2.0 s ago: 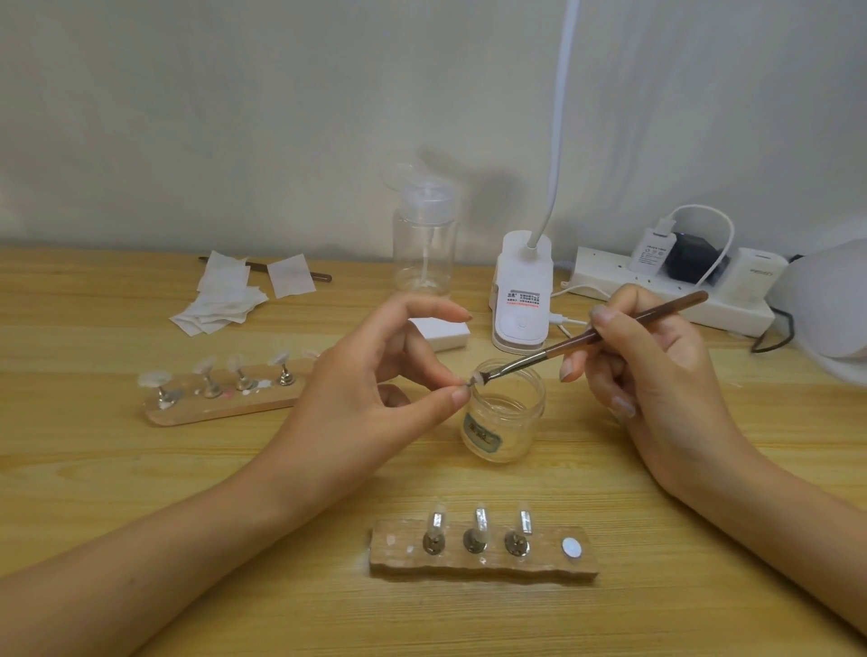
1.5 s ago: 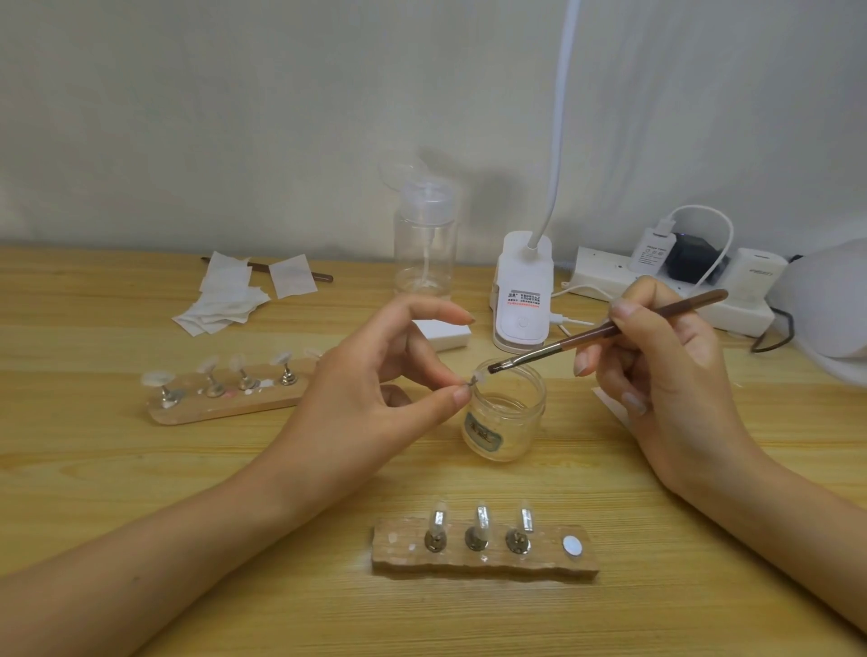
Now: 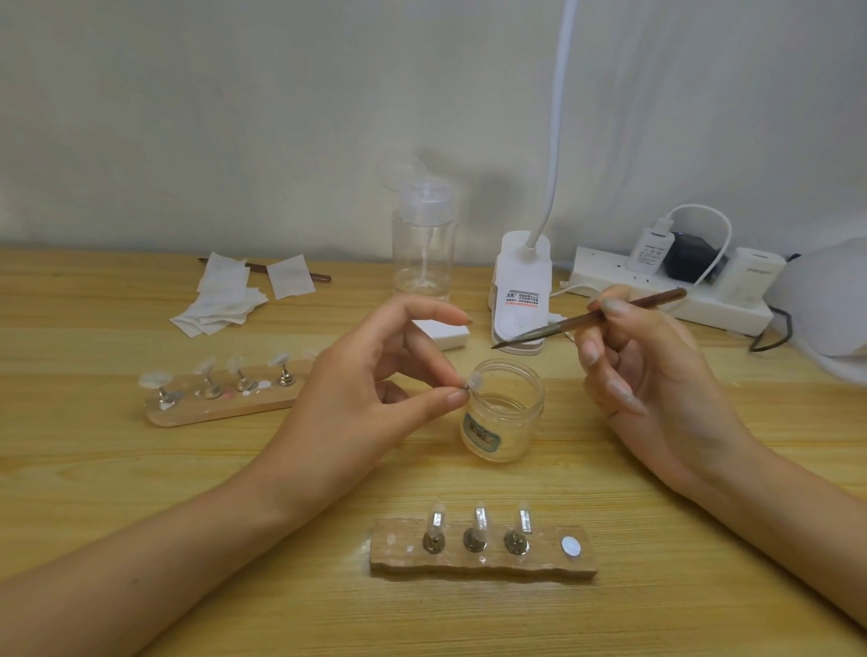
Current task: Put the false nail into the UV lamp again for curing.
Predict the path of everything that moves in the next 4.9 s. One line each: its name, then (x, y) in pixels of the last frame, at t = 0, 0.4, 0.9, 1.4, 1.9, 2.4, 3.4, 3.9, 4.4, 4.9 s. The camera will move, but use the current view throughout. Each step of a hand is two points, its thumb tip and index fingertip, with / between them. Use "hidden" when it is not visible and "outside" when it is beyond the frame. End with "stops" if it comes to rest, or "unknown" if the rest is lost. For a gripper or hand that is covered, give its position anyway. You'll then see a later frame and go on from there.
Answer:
brown-handled nail brush: (591, 318) (582, 335) (589, 331) (577, 335) (587, 332) (582, 335) (594, 330) (597, 335) (607, 330) (609, 332)
left hand: (470, 393)/(472, 320) (469, 388)/(472, 320) (471, 392)/(474, 321) (469, 391)/(473, 317) (469, 392)/(472, 322) (468, 394)/(471, 324) (470, 394)/(469, 334) (470, 394)/(472, 336) stops
right hand: (604, 294)/(598, 312) (591, 305)/(605, 329) (596, 305)/(610, 326) (587, 308)/(595, 328) (595, 304)/(601, 325) (585, 302)/(597, 328) (598, 294)/(613, 327) (598, 306)/(605, 330) (602, 296)/(619, 326) (601, 303)/(618, 329)

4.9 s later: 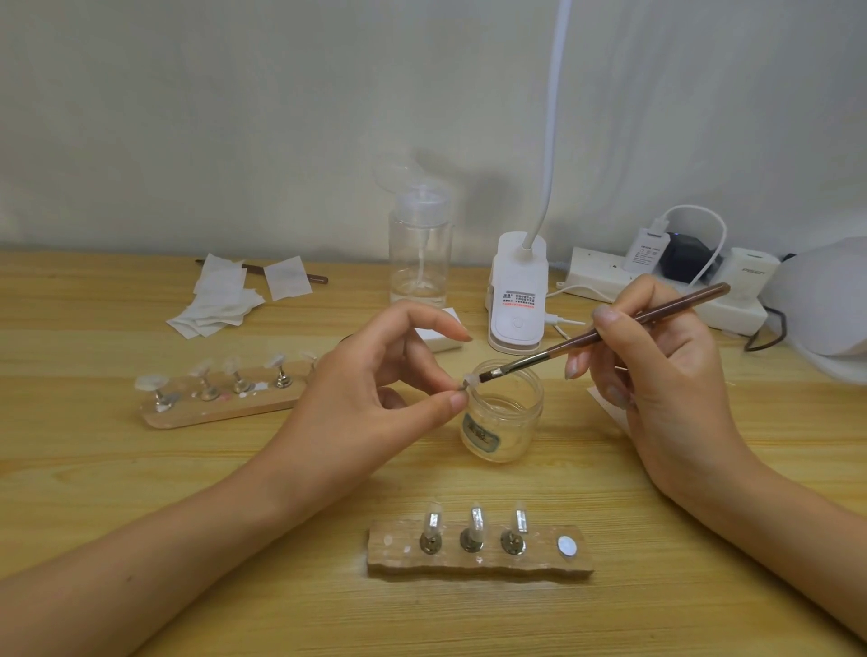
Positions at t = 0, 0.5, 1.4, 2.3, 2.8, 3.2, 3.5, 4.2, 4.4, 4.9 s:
brown-handled nail brush: (604, 332) (595, 336) (598, 337) (604, 330) (595, 333) (598, 332) (593, 337) (587, 337) (596, 332) (594, 330)
left hand: (467, 396)/(472, 340) (467, 397)/(472, 339) (468, 397)/(470, 339) (467, 397)/(472, 337) (465, 392)/(467, 332) (465, 387)/(468, 328) stops

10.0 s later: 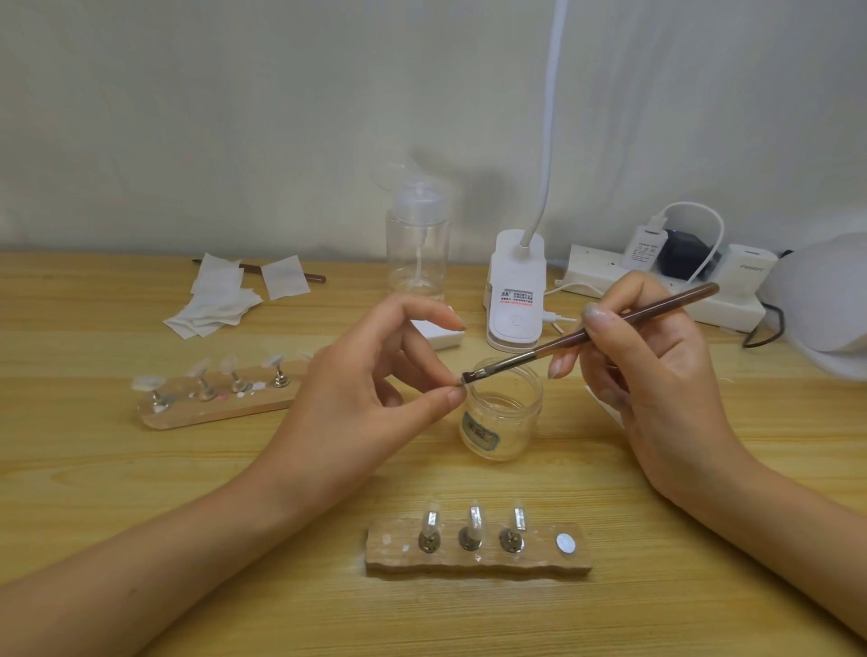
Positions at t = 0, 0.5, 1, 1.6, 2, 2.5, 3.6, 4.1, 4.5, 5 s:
brown-handled nail brush: (591, 333) (592, 333) (597, 335) (585, 333) (584, 331) (583, 331) (609, 324) (614, 321) (617, 322) (591, 325)
false nail on metal stand: (463, 382) (462, 382) (466, 381) (466, 382) (466, 382) (468, 381) (463, 371) (446, 352) (444, 371) (455, 374)
left hand: (462, 388)/(461, 324) (462, 389)/(461, 325) (464, 389)/(463, 325) (467, 386)/(467, 323) (467, 387)/(467, 322) (467, 384)/(463, 307) (462, 378)/(448, 296) (452, 363)/(431, 263) (464, 375)/(449, 280) (465, 382)/(453, 290)
right hand: (593, 303)/(604, 329) (585, 303)/(599, 330) (584, 303)/(603, 328) (589, 297)/(600, 326) (589, 294)/(601, 325) (588, 300)/(595, 328) (605, 290)/(622, 320) (616, 291)/(627, 320) (619, 288)/(628, 319) (606, 290)/(607, 321)

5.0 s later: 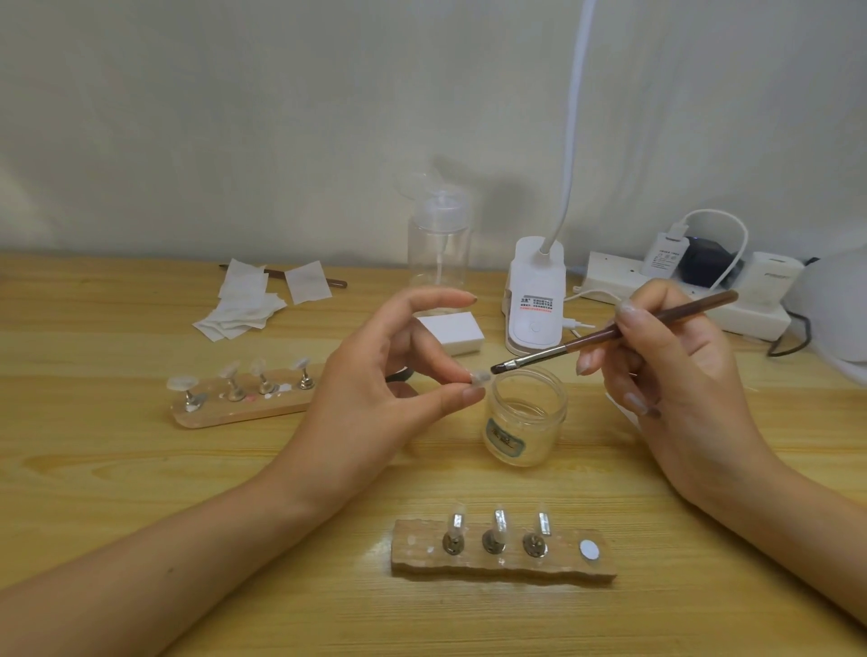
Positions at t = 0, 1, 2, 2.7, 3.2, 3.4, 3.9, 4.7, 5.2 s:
right hand: (631, 297)/(631, 329) (611, 306)/(614, 333) (619, 297)/(627, 332) (616, 307)/(622, 333) (625, 298)/(630, 329) (612, 301)/(619, 335) (623, 297)/(633, 331) (614, 309)/(618, 334) (619, 308)/(621, 334)

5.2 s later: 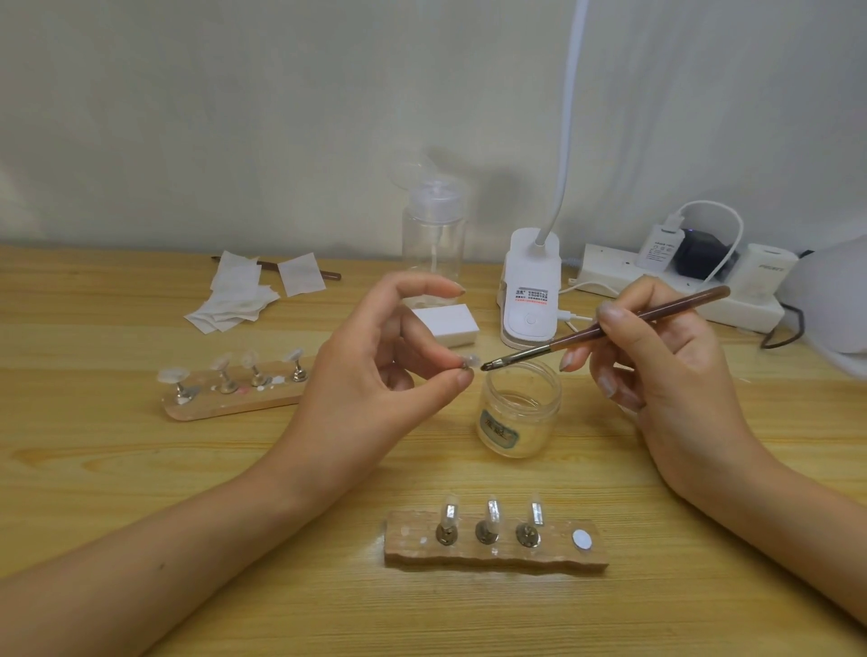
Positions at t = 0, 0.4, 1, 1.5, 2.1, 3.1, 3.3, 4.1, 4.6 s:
brown-handled nail brush: (606, 329) (605, 329) (616, 311) (553, 308) (681, 459) (683, 464) (684, 466) (653, 385) (637, 340)
false nail on metal stand: (469, 363) (467, 364) (472, 360) (494, 379) (592, 535) (601, 526) stops
false nail on metal stand: (447, 526) (447, 526) (447, 526) (447, 526) (447, 526) (466, 515) (461, 521) (466, 368) (479, 378)
left hand: (474, 371)/(462, 289) (470, 371)/(461, 293) (483, 381)/(446, 259) (486, 405)/(468, 282) (359, 272)/(402, 300) (471, 520)/(485, 441) (483, 524)/(492, 450) (478, 383)/(458, 294) (487, 384)/(468, 300)
right hand: (613, 299)/(615, 325) (606, 301)/(610, 326) (572, 311)/(542, 300) (473, 396)/(537, 357) (592, 537)/(665, 513) (599, 576)/(671, 522) (600, 576)/(671, 520) unknown

